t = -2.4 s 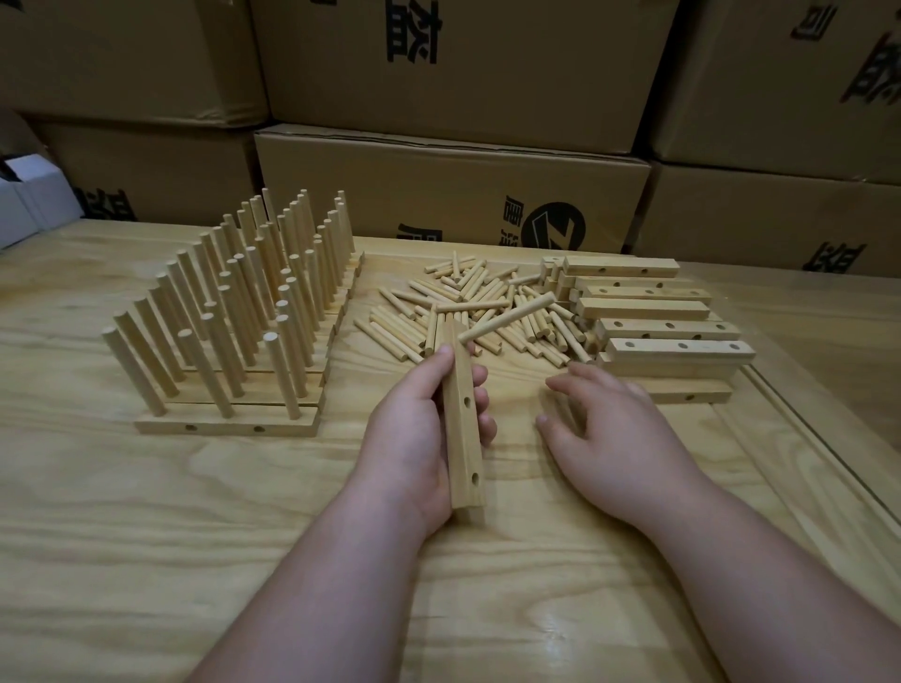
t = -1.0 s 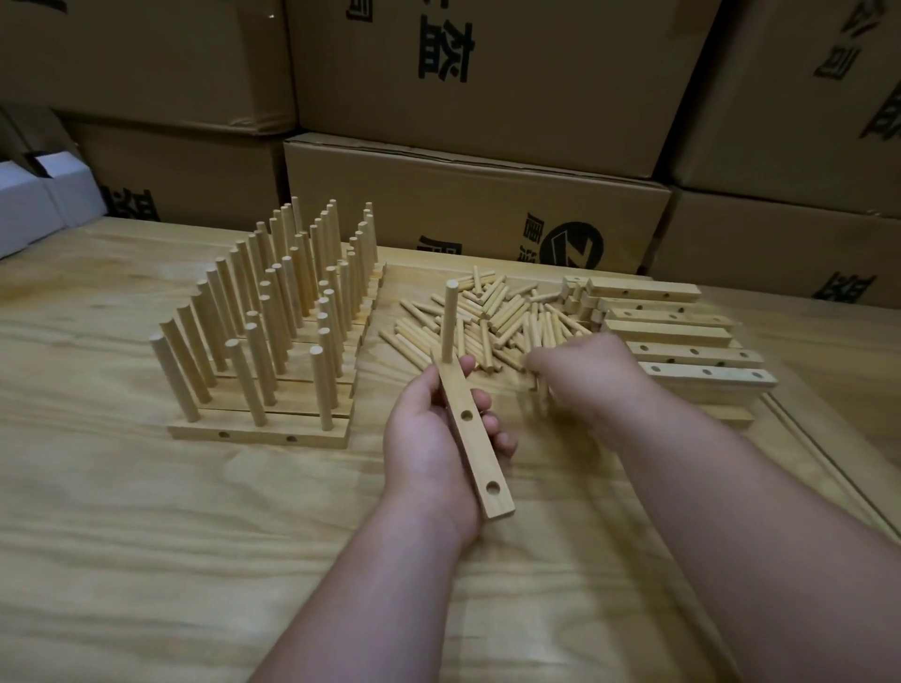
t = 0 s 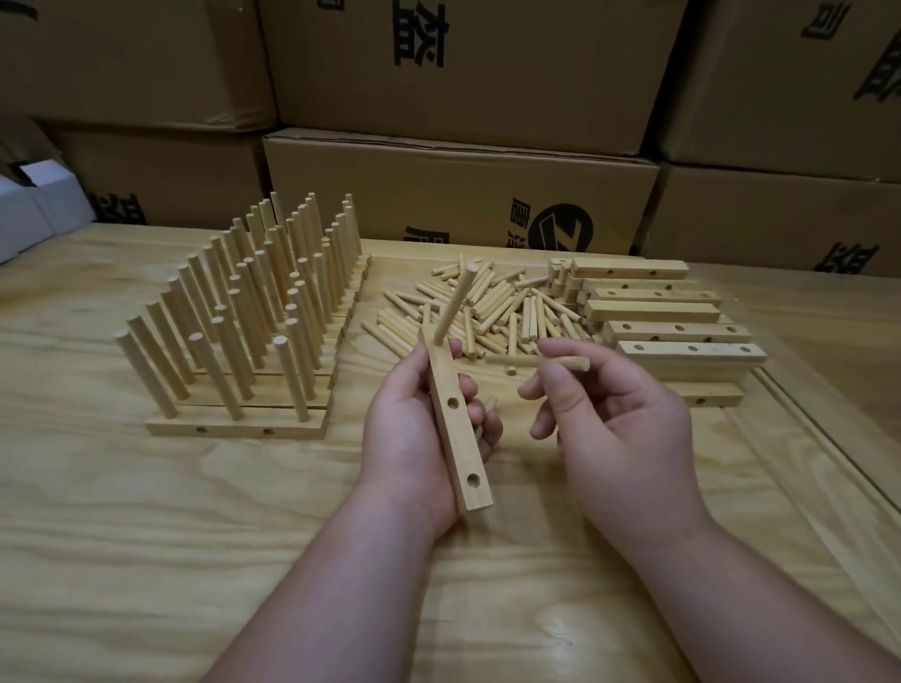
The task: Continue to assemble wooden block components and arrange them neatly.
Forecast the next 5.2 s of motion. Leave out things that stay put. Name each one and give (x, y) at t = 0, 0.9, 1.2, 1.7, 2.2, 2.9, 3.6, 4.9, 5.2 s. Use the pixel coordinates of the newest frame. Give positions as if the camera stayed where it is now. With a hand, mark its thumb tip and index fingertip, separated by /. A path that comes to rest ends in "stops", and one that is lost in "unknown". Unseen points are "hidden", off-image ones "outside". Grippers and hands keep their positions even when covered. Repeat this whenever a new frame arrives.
wooden base bar with peg: (456, 420) (463, 421) (463, 421) (463, 424) (461, 421) (453, 419) (438, 417) stops
wooden dowel: (536, 362) (520, 388) (521, 387) (516, 395) (515, 388) (463, 364) (472, 358) (472, 364) (469, 365)
wooden dowel: hidden hidden hidden hidden hidden (498, 421) (519, 405) (497, 427) (496, 430)
left hand: (439, 343)/(468, 345) (441, 339)/(476, 342) (442, 338)/(477, 344) (445, 338)/(482, 349) (446, 333)/(485, 350) (440, 333)/(480, 335) (411, 339)/(442, 348) (409, 341)/(441, 354) (407, 343)/(439, 354)
right hand: (546, 367)/(538, 349) (545, 377)/(521, 369) (539, 372)/(520, 375) (515, 388)/(525, 405) (548, 354)/(526, 399) (516, 390)/(511, 376) (548, 372)/(552, 347) (509, 391)/(533, 381) (510, 401)/(529, 389)

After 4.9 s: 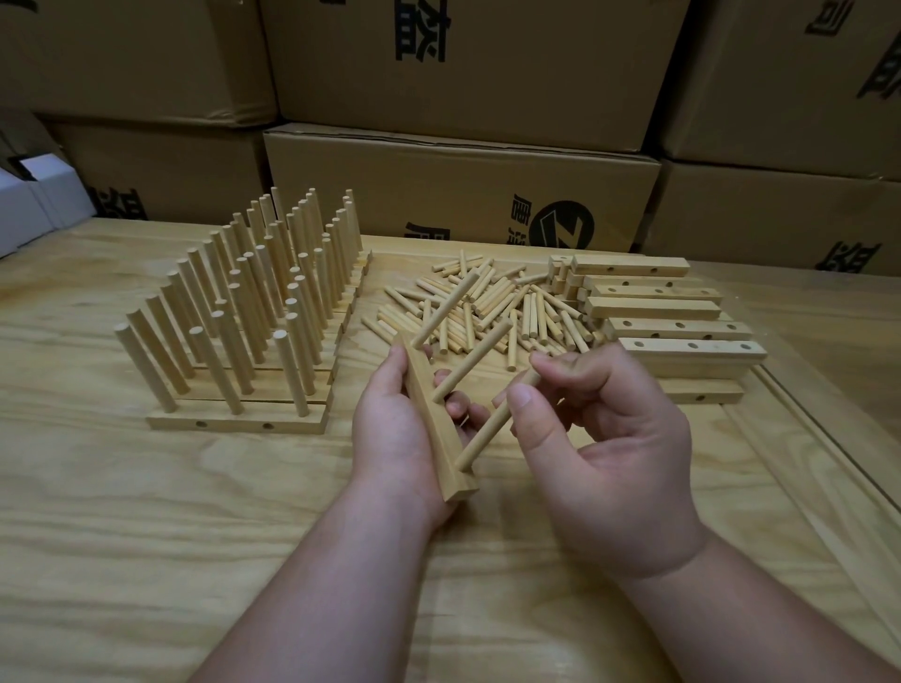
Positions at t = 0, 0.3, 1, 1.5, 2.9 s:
wooden base bar with peg: (435, 417) (435, 418) (440, 418) (445, 419) (462, 420)
wooden dowel: (472, 359) (469, 360) (473, 365) (474, 358) (522, 382)
wooden dowel: (497, 421) (495, 424) (498, 432) (508, 426) (544, 465)
left hand: (409, 336)/(441, 349) (407, 338)/(439, 350) (415, 338)/(455, 355) (414, 337)/(454, 353) (444, 331)/(481, 359)
right hand: (509, 385)/(533, 376) (510, 396)/(529, 383) (517, 397)/(540, 397) (546, 375)/(519, 409) (577, 338)/(523, 411)

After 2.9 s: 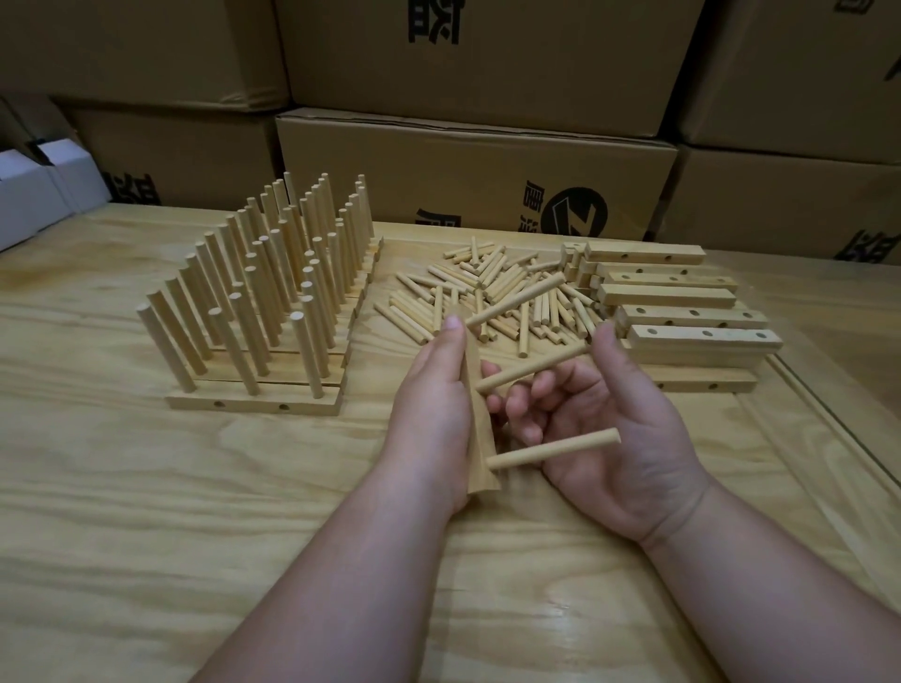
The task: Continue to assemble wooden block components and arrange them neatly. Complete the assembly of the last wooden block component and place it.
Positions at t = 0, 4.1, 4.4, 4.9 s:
wooden base bar with peg: (474, 404) (245, 420) stops
wooden dowel: (535, 366) (228, 369) stops
wooden dowel: (555, 449) (303, 371) stops
left hand: (457, 315)/(493, 345) (604, 442)/(624, 421) (531, 365)/(548, 354) (534, 370)/(555, 356)
right hand: (593, 321)/(536, 393) (638, 349)/(623, 359) (694, 361)/(688, 333) (666, 367)/(665, 343)

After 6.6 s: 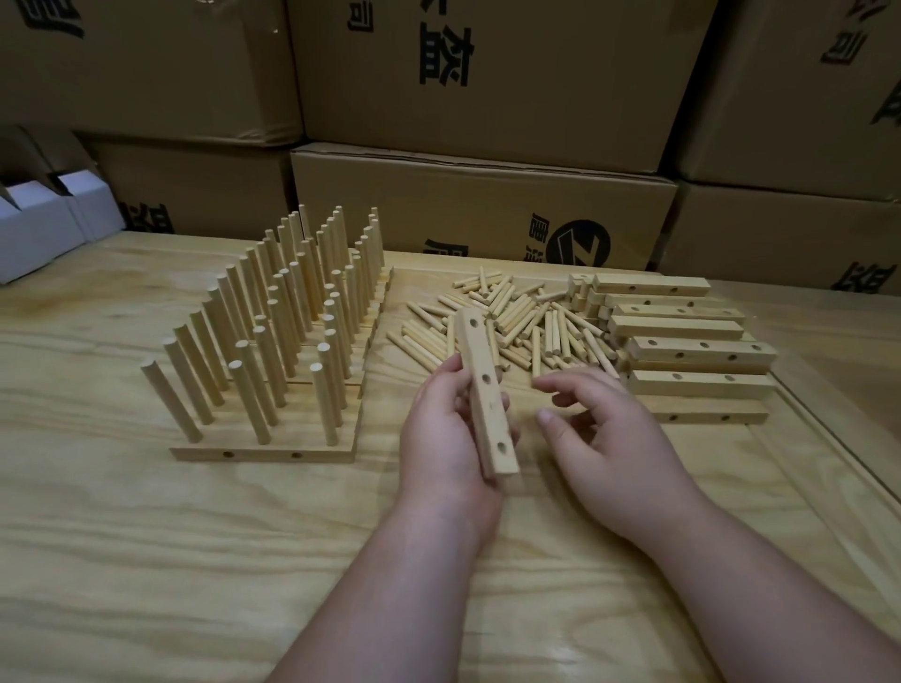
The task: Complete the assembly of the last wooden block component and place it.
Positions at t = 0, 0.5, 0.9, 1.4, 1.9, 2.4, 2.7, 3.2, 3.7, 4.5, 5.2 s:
wooden base bar with holes: (487, 393) (494, 437) (481, 431) (473, 428) (472, 416) (494, 404) (508, 416) (532, 433) (541, 438) (543, 446) (553, 449)
wooden dowel: hidden hidden hidden hidden (574, 425) (561, 421) (617, 360) (606, 347) (610, 350) (612, 360) (622, 361)
wooden dowel: hidden hidden hidden hidden (557, 444) hidden hidden hidden (517, 469) (516, 475) (522, 475)
left hand: (474, 372)/(477, 350) (480, 404)/(527, 397) (468, 400)/(514, 389) (457, 398)/(502, 389) (451, 386)/(491, 378) (473, 370)/(509, 358) (485, 377)/(516, 361) (514, 367)/(547, 378) (527, 371)/(537, 368) (528, 365)/(550, 385) (540, 367)/(558, 383)
right hand: (542, 410)/(529, 384) (432, 340)/(446, 341) (406, 368)/(443, 357) (427, 352)/(449, 360) (557, 432)/(571, 464) (545, 401)/(541, 442) (610, 353)/(592, 356) (605, 348)/(588, 334) (605, 346)/(592, 340) (600, 350)/(591, 352) (617, 343)/(605, 377)

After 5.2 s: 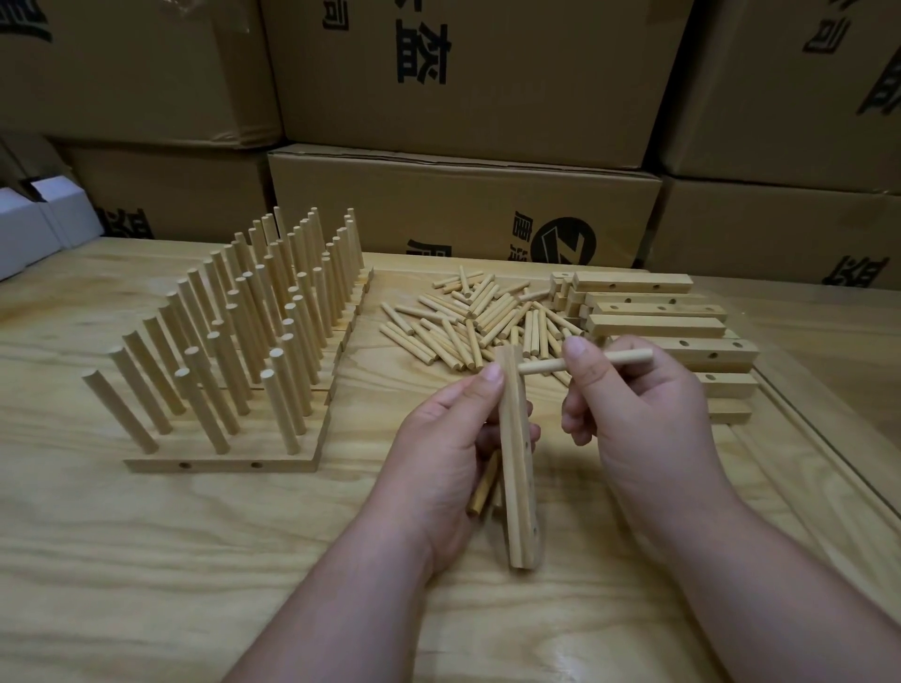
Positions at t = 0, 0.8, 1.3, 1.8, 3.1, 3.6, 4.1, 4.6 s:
wooden base bar with holes: (515, 455) (475, 440) (471, 442) (464, 436) (456, 435) (459, 440) (464, 445) (449, 434)
wooden dowel: (586, 362) (506, 329) (481, 327) (485, 325) (498, 334) (499, 338) (497, 342) (448, 323)
wooden dowel: hidden (500, 430) (513, 446) (542, 389) (513, 401) (510, 406) (505, 412) (462, 387)
wooden dowel: (486, 483) (491, 466) (495, 456) (491, 444) (482, 440) (481, 444) (486, 446) (475, 429)
left hand: (503, 369)/(525, 385) (454, 356)/(504, 366) (461, 353)/(510, 355) (445, 355)/(490, 357) (432, 353)/(482, 388) (432, 357)/(485, 383) (438, 358)/(488, 372) (423, 357)/(471, 362)
right hand: (578, 343)/(572, 378) (563, 353)/(548, 354) (521, 383)/(508, 424) (583, 340)/(561, 361) (515, 393)/(525, 403) (499, 404)/(512, 414) (489, 406)/(510, 422) (539, 357)/(523, 386)

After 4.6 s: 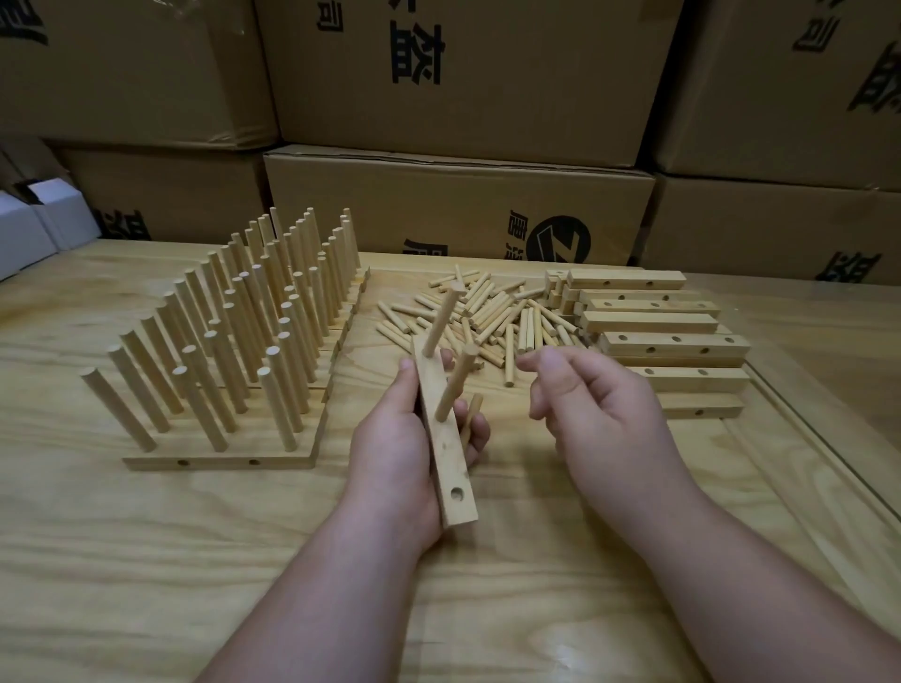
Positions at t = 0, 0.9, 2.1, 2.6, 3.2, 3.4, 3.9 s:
wooden base bar with holes: (443, 430) (434, 428) (422, 434) (459, 440) (480, 460) (481, 459) (486, 471)
wooden dowel: (442, 320) (408, 316) (412, 328) (478, 329) (526, 348) (532, 344) (534, 354)
wooden dowel: (456, 383) (435, 371) (434, 377) (479, 385) (504, 412) (503, 413) (514, 426)
wooden dowel: (469, 424) (526, 394) (464, 450) (482, 475) (473, 518) (470, 518) (477, 530)
left hand: (417, 354)/(465, 358) (410, 365)/(444, 364) (385, 372)/(424, 374) (442, 367)/(483, 376) (494, 376)/(535, 406) (494, 375)/(531, 398) (501, 383)/(530, 397)
right hand: (531, 351)/(516, 381) (538, 348)/(542, 325) (474, 425)/(499, 428) (587, 321)/(517, 352) (524, 367)/(511, 347) (527, 364)/(520, 352) (517, 383)/(526, 365)

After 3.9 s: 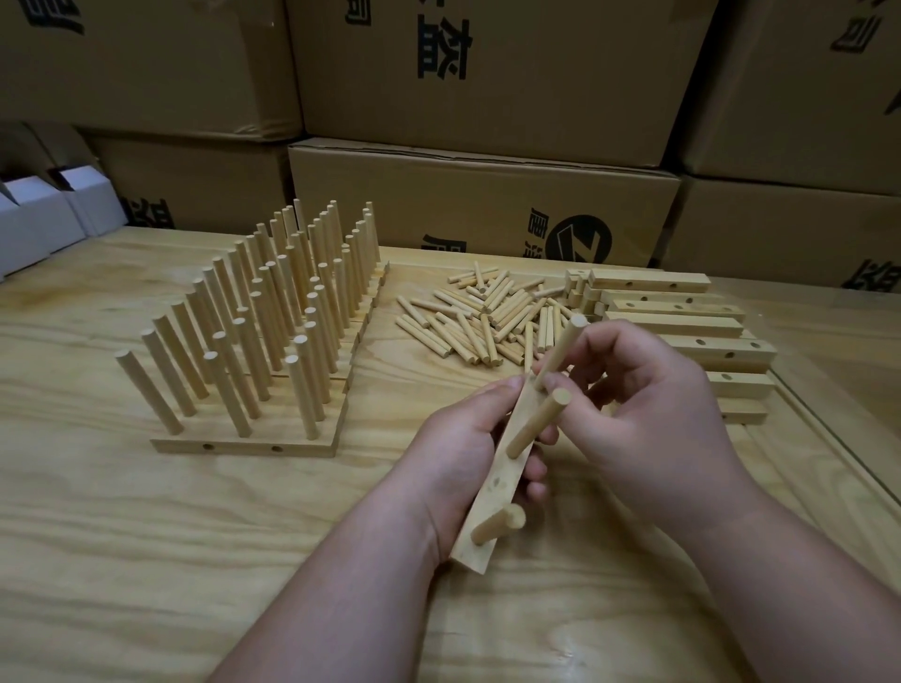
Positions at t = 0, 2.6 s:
wooden base bar with holes: (508, 468) (186, 468)
wooden dowel: (560, 352) (120, 407)
wooden dowel: (538, 424) (206, 421)
right hand: (543, 380)/(554, 362) (212, 393)/(215, 413)

